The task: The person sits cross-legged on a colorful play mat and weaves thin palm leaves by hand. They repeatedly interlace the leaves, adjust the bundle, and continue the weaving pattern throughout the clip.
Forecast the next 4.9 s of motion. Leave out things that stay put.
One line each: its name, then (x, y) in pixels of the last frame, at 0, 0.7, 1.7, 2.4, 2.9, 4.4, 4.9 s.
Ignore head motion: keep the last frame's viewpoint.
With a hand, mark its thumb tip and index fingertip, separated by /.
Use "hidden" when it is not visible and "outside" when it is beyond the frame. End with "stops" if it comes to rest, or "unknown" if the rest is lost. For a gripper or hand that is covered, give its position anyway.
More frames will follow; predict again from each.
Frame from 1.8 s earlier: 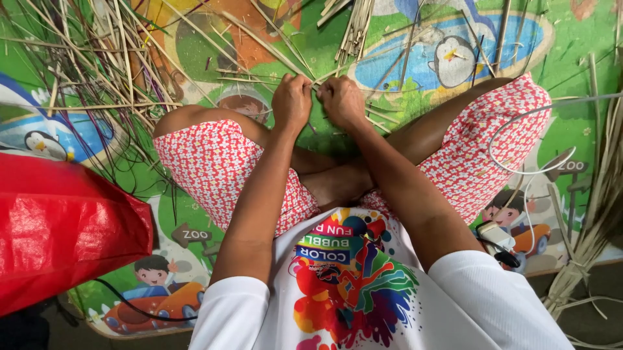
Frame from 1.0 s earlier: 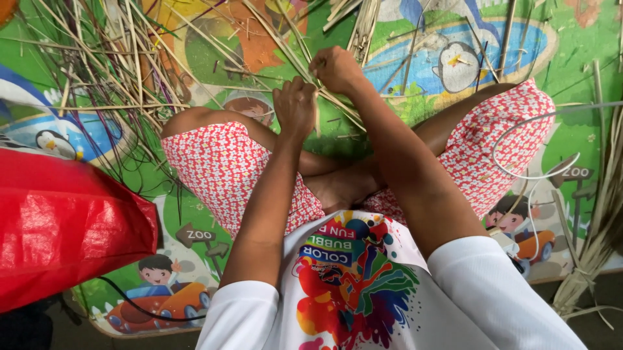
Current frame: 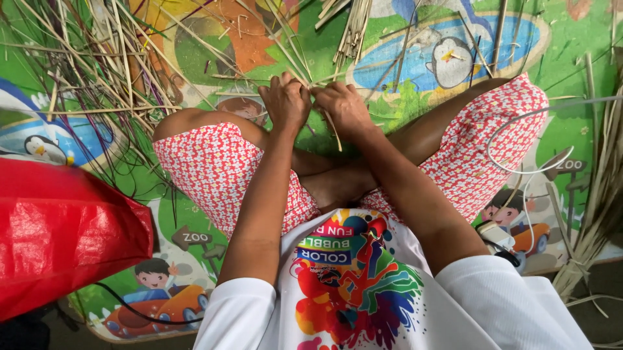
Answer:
bundle of woven palm leaves: (311, 87) (314, 89) (315, 90) (313, 90) (315, 87) (318, 74) (310, 75)
left hand: (305, 90)/(300, 93) (308, 89)/(307, 87) (309, 86)/(307, 92) (311, 90)/(306, 92) (314, 84)/(309, 91) (311, 102)/(314, 93) (305, 68)/(299, 70)
right hand: (317, 104)/(318, 109) (317, 119)/(319, 116) (312, 44)/(305, 64) (322, 102)/(318, 98) (310, 98)/(320, 100) (317, 77)/(315, 85) (307, 80)/(309, 96)

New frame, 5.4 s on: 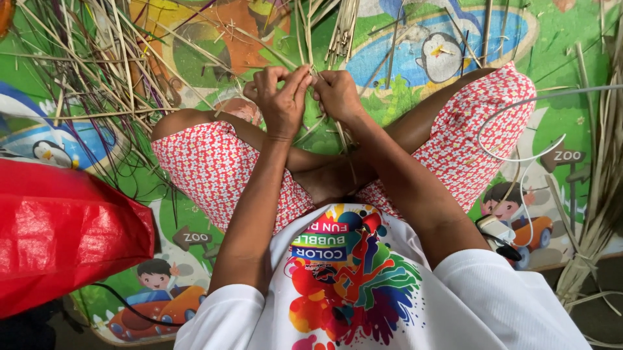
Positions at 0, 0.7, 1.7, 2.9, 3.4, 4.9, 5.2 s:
bundle of woven palm leaves: (313, 76) (310, 73) (288, 64) (309, 79) (320, 82) (320, 92) (309, 88)
left hand: (311, 75)/(304, 71) (307, 73)/(302, 54) (273, 51)/(275, 39) (255, 37)/(253, 42) (205, 19)/(203, 9) (310, 87)/(308, 86) (303, 101)/(309, 84)
right hand: (314, 77)/(313, 94) (311, 77)/(316, 95) (324, 72)/(298, 53) (320, 87)/(329, 93) (329, 89)/(335, 93) (348, 52)/(348, 55) (343, 42)/(346, 50)

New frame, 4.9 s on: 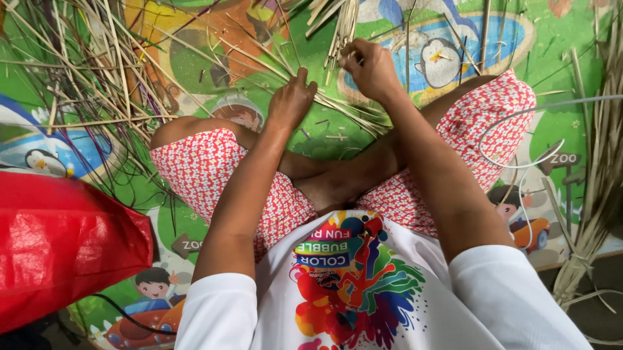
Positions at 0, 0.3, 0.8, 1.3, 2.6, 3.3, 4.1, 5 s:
bundle of woven palm leaves: (315, 95) (305, 92) (310, 94) (305, 88) stops
single palm leaf strip: hidden (329, 70) (325, 80) (304, 87) (288, 90) (277, 91) (270, 64) (319, 63)
left hand: (306, 91)/(304, 89) (299, 105)/(304, 88) (295, 106)/(314, 88) (281, 108)/(282, 111) (245, 83)/(237, 85) (253, 64)/(253, 69) (223, 43)/(188, 21) (303, 96)/(302, 90)
right hand: (344, 56)/(343, 59) (338, 46)/(341, 53) (308, 106)/(313, 104) (349, 52)/(349, 56) (339, 70)/(334, 81) (306, 119)/(315, 130) (294, 117)/(296, 116) (315, 77)/(314, 80)

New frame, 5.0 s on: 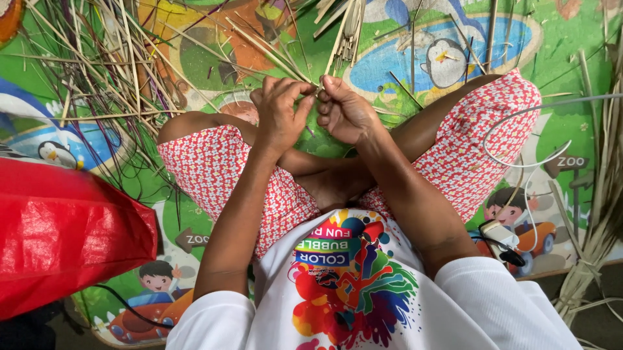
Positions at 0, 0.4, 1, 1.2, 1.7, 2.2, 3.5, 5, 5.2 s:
single palm leaf strip: (329, 64) (328, 64) (261, 74) (261, 74) (258, 75) (254, 77) (254, 75) (255, 82) (254, 83)
right hand: (324, 78)/(323, 81) (322, 78)/(323, 80) (321, 95)/(319, 89) (316, 102)/(316, 97) (313, 96)/(314, 100) (305, 83)/(307, 86) (296, 81)/(295, 76) (317, 108)/(316, 111) (316, 101)/(315, 98)

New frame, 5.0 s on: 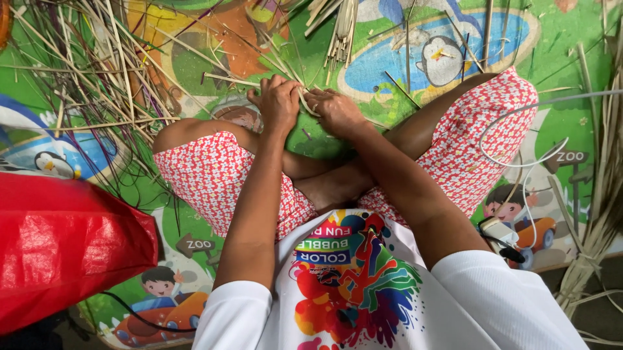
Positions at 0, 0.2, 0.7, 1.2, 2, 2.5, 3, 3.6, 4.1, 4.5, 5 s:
bundle of woven palm leaves: (304, 91) (303, 91) (304, 91) (303, 87) (299, 90) (299, 91) (298, 91) (301, 93) (300, 91) (298, 90) (291, 82)
left hand: (297, 91)/(299, 87) (297, 91)/(294, 91) (300, 88)/(290, 89) (303, 91)/(296, 91) (302, 89)/(297, 92) (302, 90)/(296, 94) (298, 91)/(294, 94) (300, 90)/(296, 92) (301, 82)/(292, 87) (299, 85)/(291, 88) (276, 90)/(273, 88)
right hand: (308, 107)/(307, 110) (306, 100)/(304, 98) (307, 97)/(315, 99) (303, 87)/(306, 95) (298, 82)/(301, 83) (296, 84)/(300, 84) (303, 93)/(302, 90) (309, 102)/(307, 100) (298, 100)/(309, 94) (299, 92)/(302, 104) (294, 81)/(295, 94)

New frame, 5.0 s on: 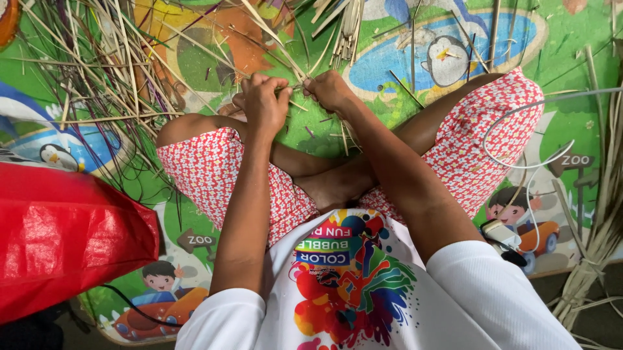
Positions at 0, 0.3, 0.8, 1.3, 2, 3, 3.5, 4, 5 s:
bundle of woven palm leaves: (303, 83) (302, 83) (302, 85) (294, 88) (296, 93) (292, 85) (293, 75) (294, 74) (280, 80)
left hand: (287, 90)/(285, 88) (295, 95)/(290, 94) (325, 131)/(325, 107) (289, 92)/(289, 86) (291, 88)/(285, 92) (289, 84)/(286, 82) (285, 84)/(289, 66) (285, 83)/(266, 89) (234, 40)/(253, 48)
right hand: (306, 81)/(306, 94) (305, 80)/(305, 93) (302, 90)/(309, 95) (300, 88)/(300, 101) (295, 83)/(292, 97) (287, 87)/(294, 99) (308, 82)/(304, 80) (307, 80)/(303, 74) (295, 131)/(307, 50)

